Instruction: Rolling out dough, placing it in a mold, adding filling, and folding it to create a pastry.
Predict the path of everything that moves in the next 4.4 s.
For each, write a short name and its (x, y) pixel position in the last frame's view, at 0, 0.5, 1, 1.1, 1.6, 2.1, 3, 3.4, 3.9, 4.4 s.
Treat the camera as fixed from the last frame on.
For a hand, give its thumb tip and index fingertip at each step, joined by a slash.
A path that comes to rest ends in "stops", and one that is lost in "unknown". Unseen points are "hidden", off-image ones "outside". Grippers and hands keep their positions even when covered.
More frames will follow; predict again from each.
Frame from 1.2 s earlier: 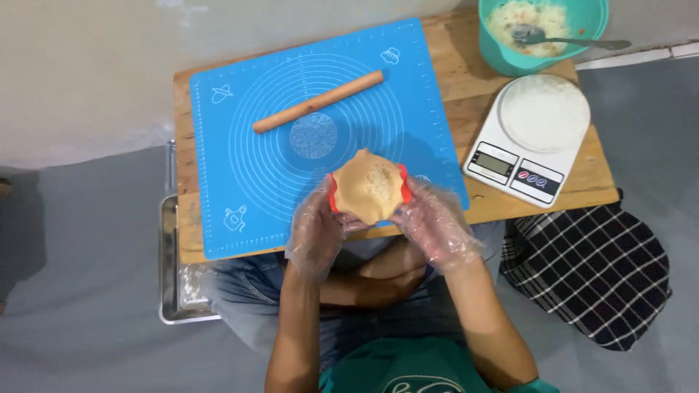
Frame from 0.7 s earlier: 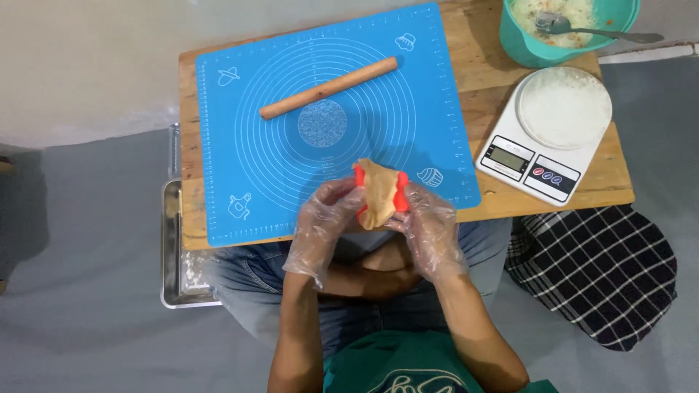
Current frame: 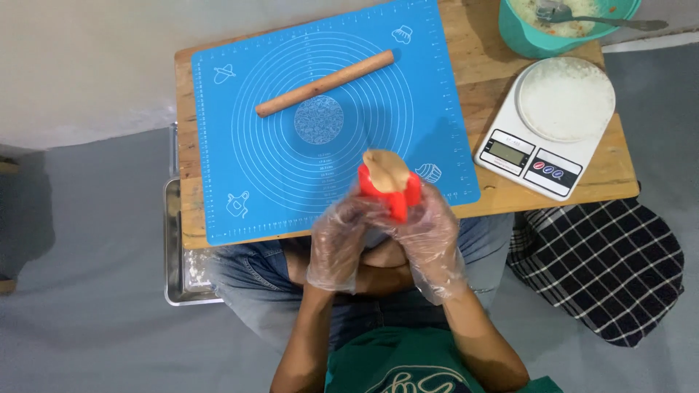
red plastic pastry mold: (390, 193) (373, 227) (364, 227) (356, 223) (350, 217) (357, 216) (350, 221) (366, 211) (349, 212) (342, 216)
piece of pastry dough: (386, 171) (347, 221) (340, 225) (334, 228) (337, 228) (347, 228) (310, 224) (336, 211) (320, 219) (313, 223)
left hand: (383, 212)/(382, 209) (309, 197)/(336, 169) (312, 198)/(333, 168) (313, 199)/(332, 168) (310, 200)/(324, 169) (317, 193)/(326, 160) (287, 198)/(288, 162) (276, 250)/(281, 175) (338, 247)/(320, 214) (333, 246)/(320, 226)
right hand: (369, 225)/(401, 177) (344, 245)/(368, 198) (331, 253)/(345, 205) (342, 251)/(356, 204) (338, 238)/(342, 208) (341, 236)/(343, 204) (324, 241)/(328, 211) (337, 239)/(360, 205) (320, 248)/(311, 198) (310, 228)/(316, 224)

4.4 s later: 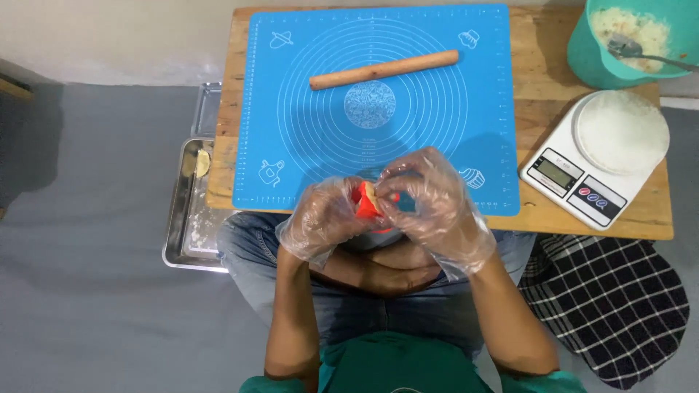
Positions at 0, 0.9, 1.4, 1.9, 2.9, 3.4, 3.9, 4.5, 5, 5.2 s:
red plastic pastry mold: (370, 204) (386, 199) (378, 182) (380, 165) (388, 134) (434, 125) (495, 159) stops
piece of pastry dough: (374, 196) (403, 200) (410, 190) (407, 200) (473, 250) (511, 296) (534, 322) (607, 328) (609, 313) hidden
black checkered cloth: (608, 306) (608, 306) (608, 306) (608, 306) (608, 306) (608, 306) (608, 306) (698, 296) outside outside
left hand: (385, 224)/(373, 203) (394, 228)/(391, 202) (395, 209)/(377, 162) (359, 162)/(370, 151) (390, 117)/(367, 105) (435, 109)/(396, 93) outside (594, 324)/(610, 287) (674, 280)/(653, 283) (668, 284)/(661, 283)
right hand: (375, 199)/(382, 197) (403, 192)/(404, 190) (427, 189)/(420, 179) (421, 200)/(419, 194) (469, 257)/(471, 234) (548, 327)/(548, 338) (552, 310)/(540, 319) (650, 326)/(623, 335) (622, 305)/(625, 314) (588, 302)/(599, 292)

